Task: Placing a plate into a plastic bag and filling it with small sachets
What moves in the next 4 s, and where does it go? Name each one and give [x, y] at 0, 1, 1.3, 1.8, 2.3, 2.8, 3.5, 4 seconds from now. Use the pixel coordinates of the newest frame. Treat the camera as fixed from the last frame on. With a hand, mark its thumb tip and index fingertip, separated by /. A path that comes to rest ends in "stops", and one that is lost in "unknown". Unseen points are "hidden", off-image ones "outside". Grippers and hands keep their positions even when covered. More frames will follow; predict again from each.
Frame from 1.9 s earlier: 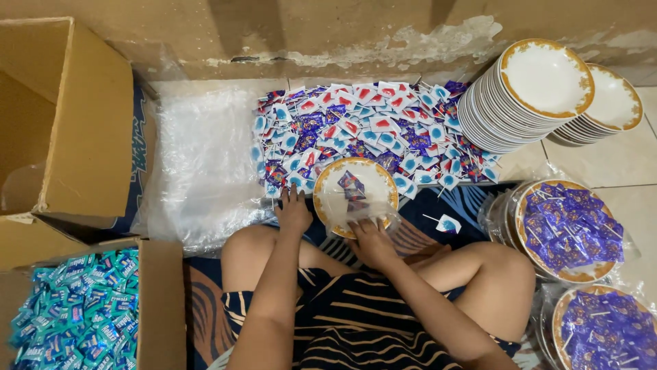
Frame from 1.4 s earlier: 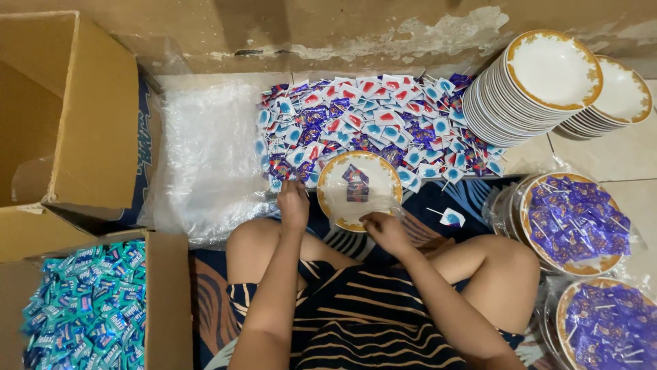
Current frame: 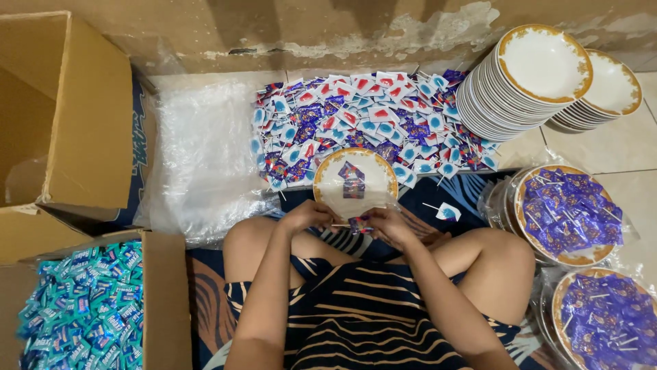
purple lollipop sachet: hidden [282, 172] [349, 206] [373, 215] hidden hidden hidden hidden
purple lollipop sachet: hidden hidden hidden hidden [267, 172] [271, 175] [348, 232] [368, 214]
left hand: [331, 219]/[337, 220] [287, 186]/[290, 182] [330, 217]/[335, 212] [308, 199]/[304, 190] [292, 194]/[277, 185] [288, 191]/[278, 185] [335, 226]/[339, 222] [318, 195]/[319, 196]
right hand: [365, 220]/[361, 216] [361, 219]/[361, 214] [372, 198]/[362, 199] [370, 213]/[375, 205] [352, 228]/[354, 211] [356, 223]/[355, 218] [357, 228]/[356, 219] [362, 219]/[369, 205]

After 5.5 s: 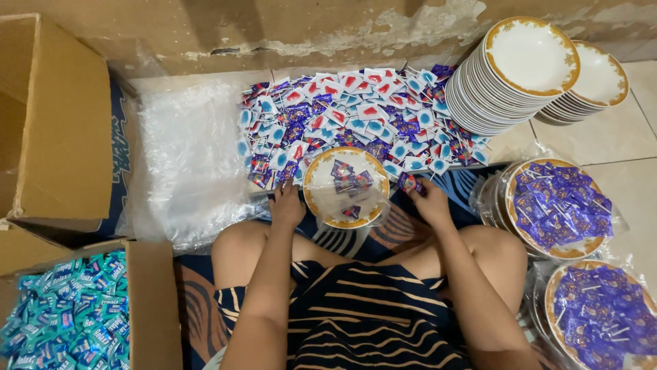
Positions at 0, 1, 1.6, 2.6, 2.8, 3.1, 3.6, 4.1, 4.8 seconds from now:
purple lollipop sachet: hidden [306, 170] [321, 178] [330, 184] [341, 196] [341, 212] [343, 238] [354, 234] hidden
left hand: [301, 204]/[298, 188] [289, 188]/[291, 181] [298, 188]/[301, 183] [304, 195]/[310, 187] [312, 201]/[319, 194] [325, 219]/[329, 217] [319, 208]/[322, 206] [308, 198]/[311, 196] [292, 189]/[286, 173]
right hand: [406, 190]/[412, 183] [347, 241]/[344, 213] [346, 225]/[344, 213] [344, 234]/[347, 209] [348, 216]/[345, 220] [355, 217]/[353, 206] [343, 243]/[340, 231] [346, 233]/[349, 218] [338, 233]/[339, 214]

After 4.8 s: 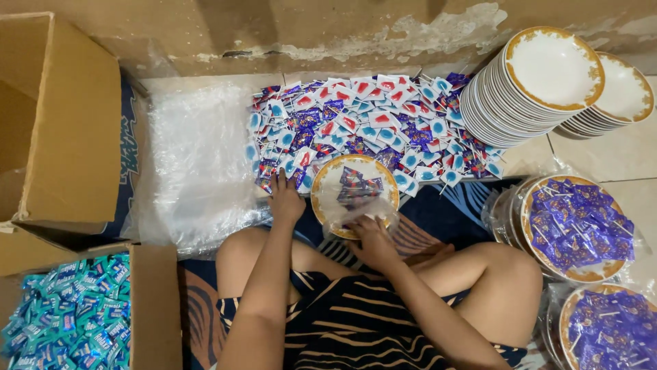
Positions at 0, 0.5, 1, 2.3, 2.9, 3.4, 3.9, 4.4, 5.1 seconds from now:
purple lollipop sachet: hidden [291, 179] [346, 238] hidden hidden hidden hidden hidden hidden
purple and white lollipop sachet: hidden hidden hidden hidden hidden [341, 227] [359, 228] hidden hidden
left hand: [300, 197]/[294, 181] [293, 187]/[288, 175] [336, 234]/[341, 229] [301, 204]/[299, 190] [306, 204]/[302, 191] [335, 226]/[329, 229] [313, 201]/[312, 202] [307, 209]/[312, 185] [304, 206]/[305, 190]
right hand: [345, 245]/[348, 226] [350, 236]/[352, 225] [354, 239]/[352, 227] [346, 245]/[347, 227] [349, 242]/[349, 229] [359, 224]/[353, 215] [372, 226]/[368, 221] [348, 243]/[349, 227] [350, 239]/[349, 224]

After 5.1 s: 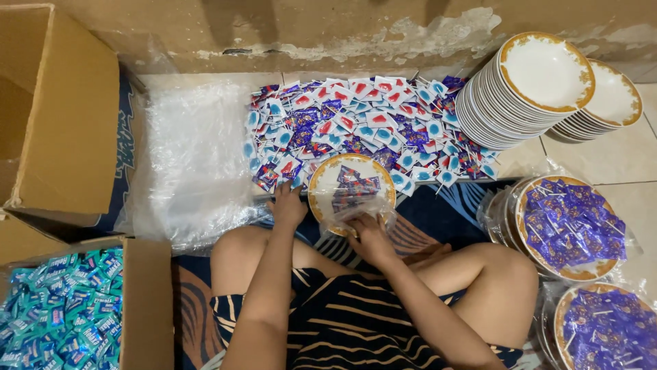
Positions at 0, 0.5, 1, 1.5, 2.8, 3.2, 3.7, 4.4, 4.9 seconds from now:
gold-rimmed white plate: [351, 194] [351, 194] [351, 194] [351, 194] [338, 185] stops
clear plastic bag: [353, 202] [354, 203] [356, 204] [354, 204] [340, 193] stops
purple lollipop sachet: hidden [303, 173] [333, 203] [355, 227] hidden hidden hidden hidden hidden
purple lollipop sachet: hidden hidden hidden hidden [398, 178] [407, 203] hidden hidden hidden
purple and white lollipop sachet: hidden hidden hidden hidden hidden hidden hidden [395, 189] [363, 213]
left hand: [302, 204]/[303, 189] [305, 201]/[299, 177] [326, 204]/[327, 197] [316, 205]/[319, 202] [303, 199]/[305, 185] [305, 198]/[305, 187] [356, 228]/[359, 214] [357, 232]/[358, 200] [357, 217]/[357, 202]
right hand: [348, 237]/[347, 223] [348, 235]/[348, 226] [366, 209]/[356, 209] [358, 229]/[357, 222] [398, 205]/[391, 190] [406, 191]/[400, 194] [408, 188]/[407, 188] [397, 190]/[399, 190] [372, 219]/[372, 204]

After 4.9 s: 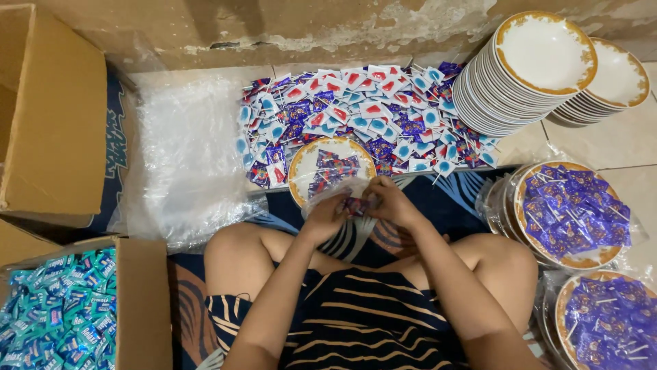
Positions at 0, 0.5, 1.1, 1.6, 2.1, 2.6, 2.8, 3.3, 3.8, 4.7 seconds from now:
purple and white lollipop sachet: hidden hidden [417, 166] [352, 209] hidden hidden hidden hidden hidden hidden
purple and white lollipop sachet: hidden hidden hidden hidden hidden hidden hidden hidden [401, 166] [355, 201]
left hand: [350, 210]/[350, 195] [358, 223]/[346, 197] [351, 224]/[348, 203] [344, 215]/[342, 210] [353, 222]/[348, 199] [351, 220]/[341, 201] [352, 218]/[341, 199] [353, 221]/[343, 197] [352, 219]/[346, 197] [351, 219]/[354, 201]
right hand: [366, 212]/[365, 197] [414, 179]/[427, 163] [418, 175]/[422, 177] [365, 208]/[363, 200] [406, 177]/[410, 171] [402, 181]/[409, 169] [403, 180]/[407, 170] [405, 180]/[408, 173] [418, 164]/[417, 150] [363, 201]/[359, 192]

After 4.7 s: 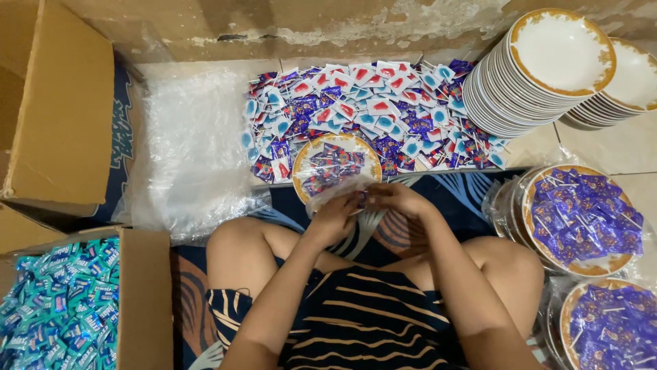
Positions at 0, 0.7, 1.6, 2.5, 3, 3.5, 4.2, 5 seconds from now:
left hand: [356, 217]/[359, 199] [353, 220]/[357, 203] [360, 215]/[356, 190] [359, 232]/[360, 211] [347, 224]/[349, 204] [344, 204]/[355, 196] [348, 207]/[345, 202] [318, 193]/[322, 190]
right hand: [368, 199]/[365, 189] [404, 176]/[400, 157] [407, 169]/[410, 153] [378, 194]/[370, 190] [419, 164]/[419, 159] [405, 175]/[413, 165] [406, 173]/[405, 169] [396, 188]/[392, 183]

